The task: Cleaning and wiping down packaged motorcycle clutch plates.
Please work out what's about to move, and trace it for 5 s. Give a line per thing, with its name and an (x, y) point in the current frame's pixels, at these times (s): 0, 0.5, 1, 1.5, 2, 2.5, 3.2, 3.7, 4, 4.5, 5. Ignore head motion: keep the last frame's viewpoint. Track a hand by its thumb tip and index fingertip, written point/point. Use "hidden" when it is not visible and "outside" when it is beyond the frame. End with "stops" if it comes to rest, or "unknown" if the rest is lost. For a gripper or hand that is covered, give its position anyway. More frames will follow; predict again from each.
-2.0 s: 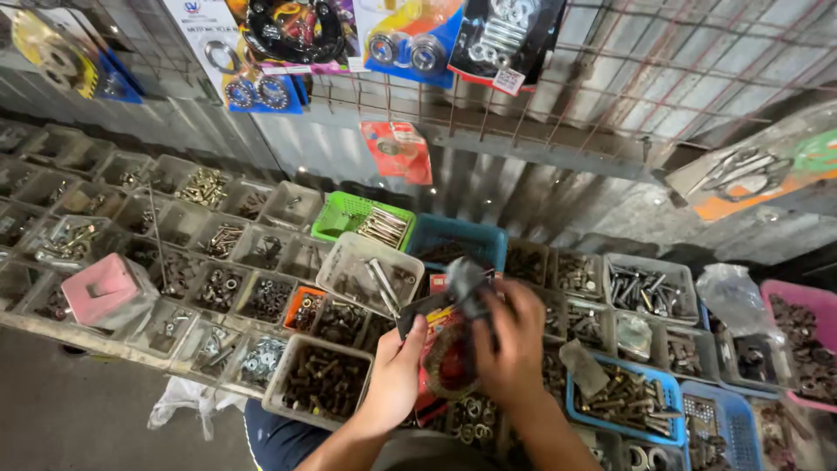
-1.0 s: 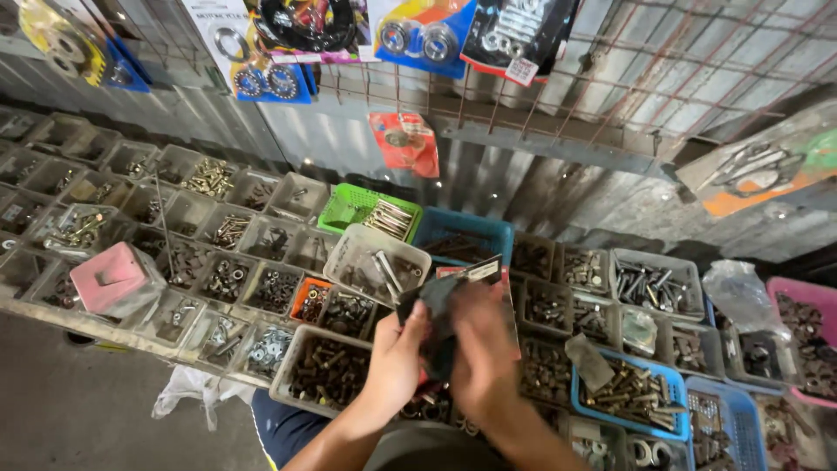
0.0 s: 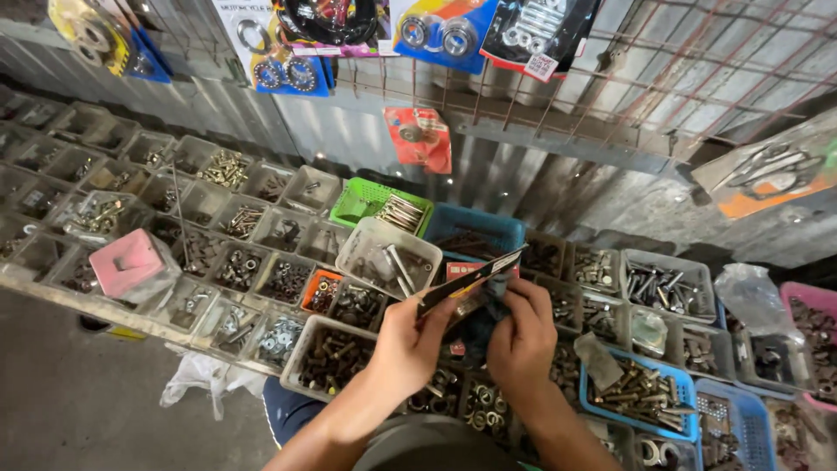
red and black clutch plate package with flame print: (464, 311) (455, 333) (446, 342) (448, 360) (427, 345) (444, 333) (466, 356) (477, 335) (486, 345) stops
dark blue cloth rag: (481, 321) (498, 323) (480, 311) (463, 310) (442, 296) (440, 322) (471, 294) (481, 302) (502, 298) (493, 255) (473, 326)
left hand: (449, 308)/(464, 303) (431, 307)/(437, 319) (406, 306)/(450, 315) (443, 316)/(463, 328) (405, 295)/(434, 314) (414, 308)/(441, 318) (430, 303)/(452, 327) (459, 289)/(450, 277) (502, 319)/(488, 272) (442, 221)/(467, 225) (458, 299)/(464, 267)
right hand: (507, 315)/(500, 291) (535, 299)/(522, 264) (496, 284)/(492, 256) (493, 278)/(490, 272) (445, 312)/(440, 276) (448, 313)/(443, 289) (483, 297)/(482, 267) (495, 312)/(487, 286) (520, 296)/(508, 290) (538, 255)/(515, 247) (514, 322)/(537, 245)

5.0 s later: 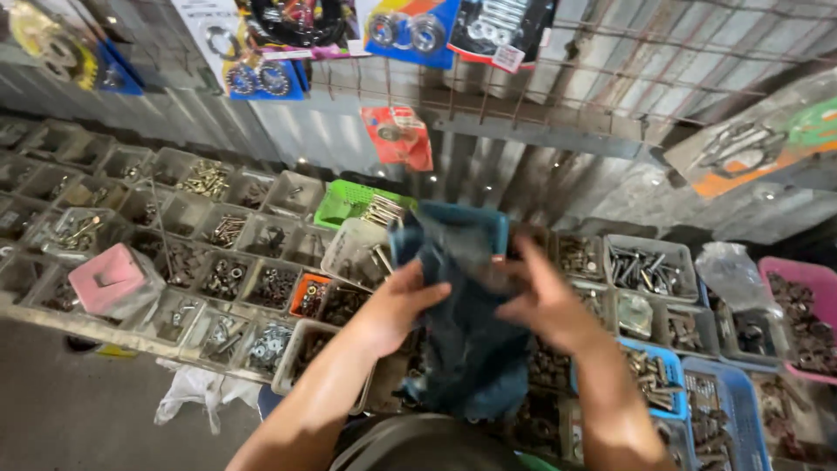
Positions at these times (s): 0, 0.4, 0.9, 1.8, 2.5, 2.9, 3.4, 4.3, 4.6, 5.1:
dark blue cloth rag: (464, 321) (480, 316) (472, 284) (457, 307) (466, 281) (481, 295) (467, 299) (464, 305) (468, 302) (474, 313)
left hand: (449, 295)/(453, 263) (446, 277)/(444, 268) (438, 272)/(430, 224) (425, 279)/(430, 272) (406, 271)/(378, 242) (406, 296)/(407, 285) (425, 277)/(420, 275) (440, 287)/(414, 256) (448, 324)/(456, 281) (454, 313)/(453, 301)
right hand: (504, 315)/(524, 239) (538, 261)/(541, 249) (522, 293)/(532, 245) (524, 248)/(493, 232) (520, 308)/(521, 259) (570, 290)/(568, 281) (506, 274)/(510, 269) (485, 305)/(503, 248) (481, 328)/(479, 287) (494, 301)/(489, 306)

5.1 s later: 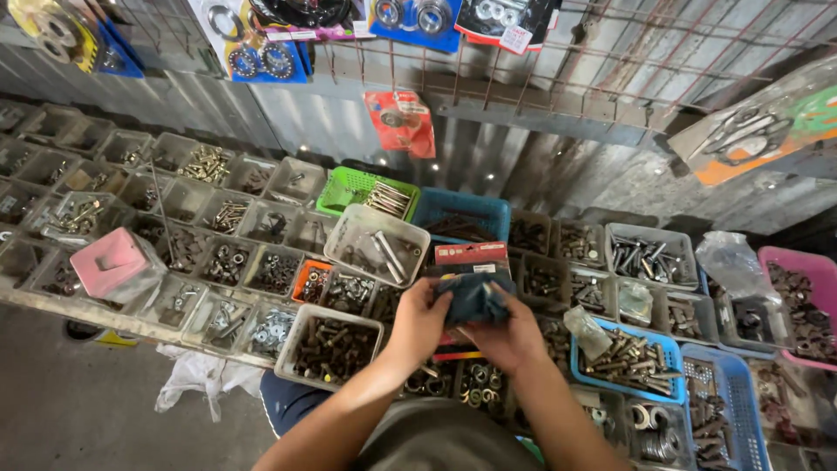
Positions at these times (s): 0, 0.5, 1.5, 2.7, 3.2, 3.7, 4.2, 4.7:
red and black clutch plate package with flame print: (463, 319) (450, 311) (316, 242) hidden hidden hidden (357, 209) hidden
dark blue cloth rag: (473, 297) (471, 299) (469, 284) (457, 275) (447, 311) (509, 233) (452, 229) (450, 228)
left hand: (453, 297)/(453, 285) (442, 311)/(435, 313) (443, 270)/(457, 282) (412, 308)/(415, 314) (405, 291)/(411, 251) (410, 287)/(416, 269) (380, 278)/(415, 301) (370, 262)/(418, 241)
right hand: (494, 286)/(489, 291) (465, 337)/(465, 293) (478, 324)/(467, 295) (463, 305)/(455, 269) (455, 315)/(442, 289) (516, 245)/(524, 230) (448, 266)/(447, 232) (444, 264)/(445, 227)

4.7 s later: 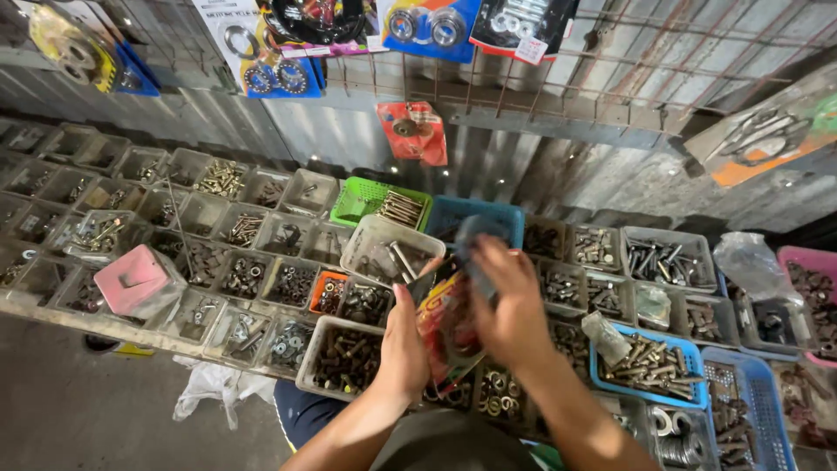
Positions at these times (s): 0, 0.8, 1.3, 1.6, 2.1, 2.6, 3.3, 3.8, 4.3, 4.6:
red and black clutch plate package with flame print: (449, 322) (455, 282) (408, 320) (393, 306) (412, 274) (470, 279) (438, 287) (420, 279) (412, 271) (408, 244)
dark blue cloth rag: (477, 251) (443, 265) (524, 256) (458, 268) (478, 229) (513, 259) (490, 239) (452, 239) (473, 250) (464, 272)
left hand: (397, 289)/(444, 264) (418, 277)/(440, 301) (342, 288)/(377, 298) (346, 273)/(370, 299) (390, 271)/(400, 284) (448, 291)/(452, 302) (413, 303)/(430, 272) (391, 301)/(408, 251) (357, 256)/(375, 229) (351, 247)/(379, 235)
right hand: (472, 288)/(472, 251) (428, 291)/(425, 250) (518, 247)/(511, 261) (436, 271)/(445, 247) (462, 222)/(472, 201) (506, 264)/(502, 240) (483, 243)/(488, 211) (465, 268)/(457, 213) (476, 283)/(471, 236) (452, 308)/(456, 252)

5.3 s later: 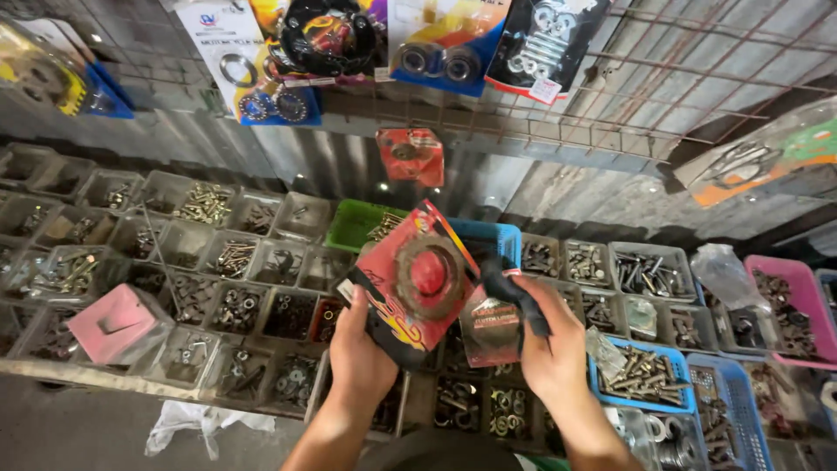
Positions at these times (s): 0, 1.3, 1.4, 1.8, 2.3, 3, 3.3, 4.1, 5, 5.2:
red and black clutch plate package with flame print: (417, 280) (403, 302) (408, 309) (427, 334) (417, 341) (421, 343) (408, 356) (402, 320) (392, 313) (419, 335)
dark blue cloth rag: (511, 296) (437, 374) (469, 346) (427, 336) (449, 305) (452, 290) (431, 327) (468, 313) (421, 343) (450, 307)
left hand: (356, 292)/(381, 276) (351, 298)/(391, 274) (350, 296)/(396, 274) (388, 314)/(420, 292) (387, 321)/(421, 300) (391, 335)/(423, 312) (372, 335)/(402, 348) (363, 309)/(392, 295) (353, 303)/(388, 287) (377, 311)/(424, 298)
right hand: (524, 319)/(516, 281) (453, 390)/(434, 356) (494, 349)/(483, 320) (415, 383)/(414, 327) (429, 331)/(442, 278) (450, 300)/(454, 278) (429, 343)/(421, 309) (461, 321)/(462, 292) (434, 369)/(404, 334) (447, 324)/(434, 290)

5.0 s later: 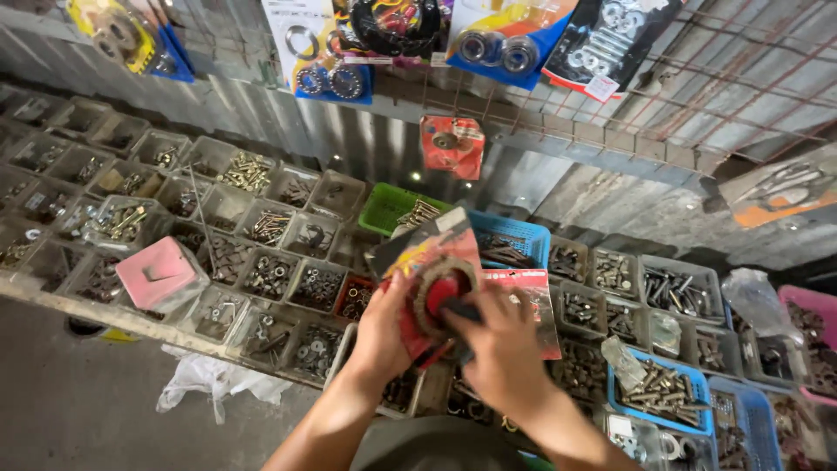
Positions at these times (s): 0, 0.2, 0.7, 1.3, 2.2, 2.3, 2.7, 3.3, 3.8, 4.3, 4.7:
red and black clutch plate package with flame print: (434, 289) (458, 314) (453, 342) (491, 349) (509, 338) (498, 335) (487, 329) (471, 319) (463, 297) (475, 327) (486, 287)
dark blue cloth rag: (460, 321) (498, 288) (456, 277) (496, 278) (535, 246) (540, 273) (474, 288) (497, 295) (487, 297) (521, 301) (472, 258)
left hand: (399, 272)/(434, 263) (421, 284)/(467, 280) (411, 289)/(473, 287) (476, 324)/(490, 312) (495, 329)/(516, 313) (493, 325)/(500, 326) (469, 328)/(474, 324) (451, 295)/(442, 271) (448, 266)/(450, 255) (422, 261)/(438, 274) (459, 265)/(468, 272)
right hand: (469, 349)/(446, 309) (492, 304)/(484, 270) (465, 304)/(443, 262) (495, 291)/(484, 259) (530, 247)/(520, 237) (523, 282)/(514, 247) (470, 292)/(469, 286) (506, 312)/(492, 270) (502, 311)/(489, 275) (503, 300)/(497, 280) (473, 277)/(467, 242)

